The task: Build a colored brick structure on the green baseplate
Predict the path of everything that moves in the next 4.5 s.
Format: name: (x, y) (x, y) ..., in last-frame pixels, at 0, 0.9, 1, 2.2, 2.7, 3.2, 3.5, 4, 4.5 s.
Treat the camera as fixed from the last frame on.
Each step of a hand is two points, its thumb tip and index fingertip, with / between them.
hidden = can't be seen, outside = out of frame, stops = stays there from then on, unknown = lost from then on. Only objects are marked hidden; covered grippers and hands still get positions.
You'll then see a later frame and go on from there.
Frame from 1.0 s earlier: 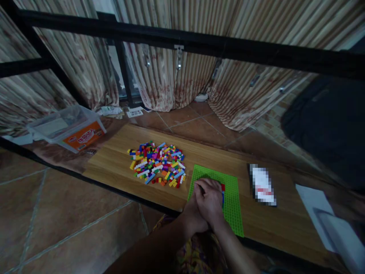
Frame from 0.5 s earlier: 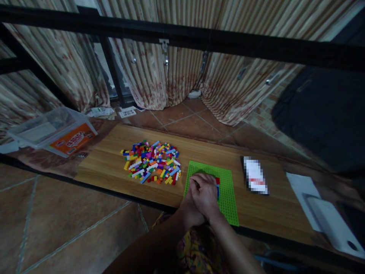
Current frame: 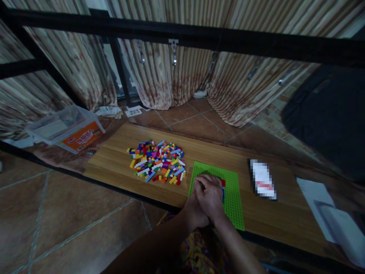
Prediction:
right hand: (197, 181)/(193, 182) (197, 181)/(193, 182) (197, 181)/(193, 182) (227, 187)/(223, 184) stops

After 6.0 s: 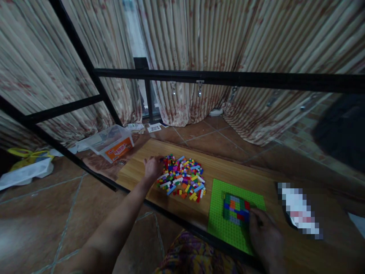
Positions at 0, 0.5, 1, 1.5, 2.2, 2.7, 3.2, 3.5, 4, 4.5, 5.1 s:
small white brick: hidden hidden hidden hidden hidden (183, 166) (184, 187) (186, 197) (195, 185) hidden hidden
small blue brick: hidden hidden hidden (182, 214) (181, 192) (181, 191) hidden hidden hidden hidden hidden
left hand: (163, 161)/(165, 158) (187, 187)/(185, 184) (198, 231)/(197, 227) (179, 215)/(182, 210) (177, 195)/(180, 187) (177, 195)/(181, 187) (182, 187)/(183, 183) (186, 193)/(188, 197) (186, 183)/(187, 188) (176, 176)/(179, 169) (157, 169)/(160, 164)
right hand: (252, 214)/(250, 211) (257, 212)/(253, 209) (196, 228)/(189, 227) (194, 195)/(191, 194) (189, 173)/(187, 171) (184, 167)/(181, 166) (187, 183)/(183, 180) (186, 191)/(184, 188) (195, 181)/(193, 179) (201, 186)/(198, 184) (197, 193)/(194, 192)

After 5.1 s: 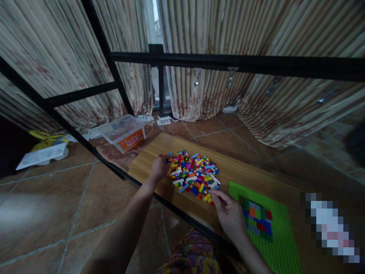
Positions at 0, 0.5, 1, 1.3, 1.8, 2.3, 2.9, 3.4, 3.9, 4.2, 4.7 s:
lime green window piece: hidden hidden hidden hidden hidden hidden hidden (219, 201) (231, 200) (228, 198) (225, 200)
small magenta brick: hidden hidden hidden (192, 157) (210, 188) (208, 189) (210, 190) (215, 199) (203, 177) hidden hidden
left hand: (168, 164)/(171, 159) (182, 169)/(184, 162) (194, 162)/(191, 159) (193, 161)/(194, 162) (214, 189)/(211, 186) (212, 192)/(212, 194) (214, 194)/(214, 197) (218, 201)/(217, 201) (207, 177)/(204, 176) (198, 167)/(200, 166) (183, 159)/(186, 156)
right hand: (214, 195)/(209, 192) (213, 195)/(207, 193) (215, 197)/(209, 194) (217, 196)/(211, 193) (214, 187)/(211, 180) (213, 191)/(210, 185) (215, 193)/(212, 186) (223, 197)/(216, 193) (237, 198)/(231, 193) (233, 199)/(228, 192) (229, 202)/(226, 195)

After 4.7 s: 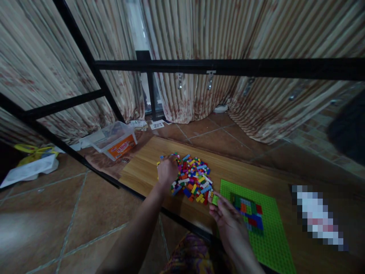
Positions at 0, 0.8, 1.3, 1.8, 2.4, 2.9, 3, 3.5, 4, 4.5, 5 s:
lime green window piece: (215, 199) (212, 203) (216, 207) (207, 178) (214, 184) hidden hidden hidden hidden hidden hidden
left hand: (175, 162)/(178, 159) (184, 164)/(184, 165) (206, 202)/(204, 203) (189, 175)/(194, 174) (174, 164)/(176, 162) (193, 174)/(191, 172) (200, 181)/(196, 179) (203, 184)/(202, 184) (203, 186)/(203, 186) (202, 183)/(200, 186) (194, 181)/(192, 177)
right hand: (219, 200)/(216, 194) (215, 197)/(210, 193) (204, 198)/(202, 205) (198, 174)/(196, 175) (204, 176)/(201, 176) (201, 177)/(199, 176) (200, 178)/(198, 177) (204, 184)/(199, 179) (207, 184)/(199, 182) (210, 181)/(202, 179) (203, 170)/(200, 167)

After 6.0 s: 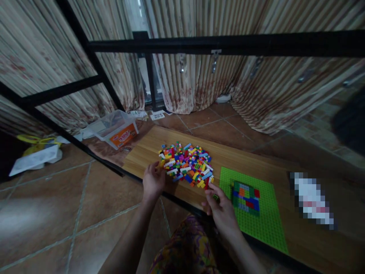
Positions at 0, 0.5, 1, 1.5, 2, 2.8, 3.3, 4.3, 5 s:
small yellow brick: hidden hidden hidden (186, 173) (204, 185) (214, 197) (247, 209) (257, 198) (256, 198)
lime green window piece: (216, 198) (212, 193) (202, 170) (201, 168) stops
left hand: (162, 170)/(160, 163) (164, 170)/(161, 162) (161, 164)/(162, 165) (185, 175)/(186, 177) (165, 155)/(166, 150) (186, 159)/(187, 157) (203, 171)/(204, 168) (242, 206)/(247, 196) (248, 214)/(254, 198)
right hand: (208, 192)/(208, 185) (203, 192)/(204, 184) (198, 173)/(201, 163) (193, 176)/(192, 172) (204, 182)/(201, 186) (216, 193)/(209, 193) (250, 209)/(245, 208) (262, 202)/(258, 200) (262, 203)/(258, 203)

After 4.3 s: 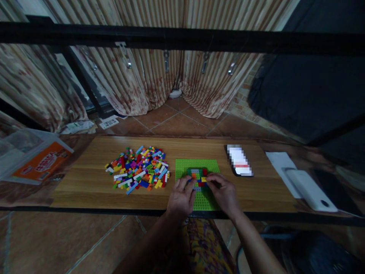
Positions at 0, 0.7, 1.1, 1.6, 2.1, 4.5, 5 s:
small yellow brick: (204, 180) (204, 180) (204, 179) (204, 179) (205, 179) (187, 165) (204, 178)
left hand: (195, 191)/(197, 180) (201, 196)/(203, 180) (200, 195)/(203, 180) (200, 193)/(202, 180) (205, 197)/(206, 180) (214, 200)/(215, 191) (212, 199)/(210, 187)
right hand: (207, 181)/(205, 181) (208, 182)/(206, 183) (208, 177)/(209, 178) (206, 177)/(207, 179) (213, 173)/(210, 177) (187, 167)/(185, 162) (209, 174)/(209, 173)

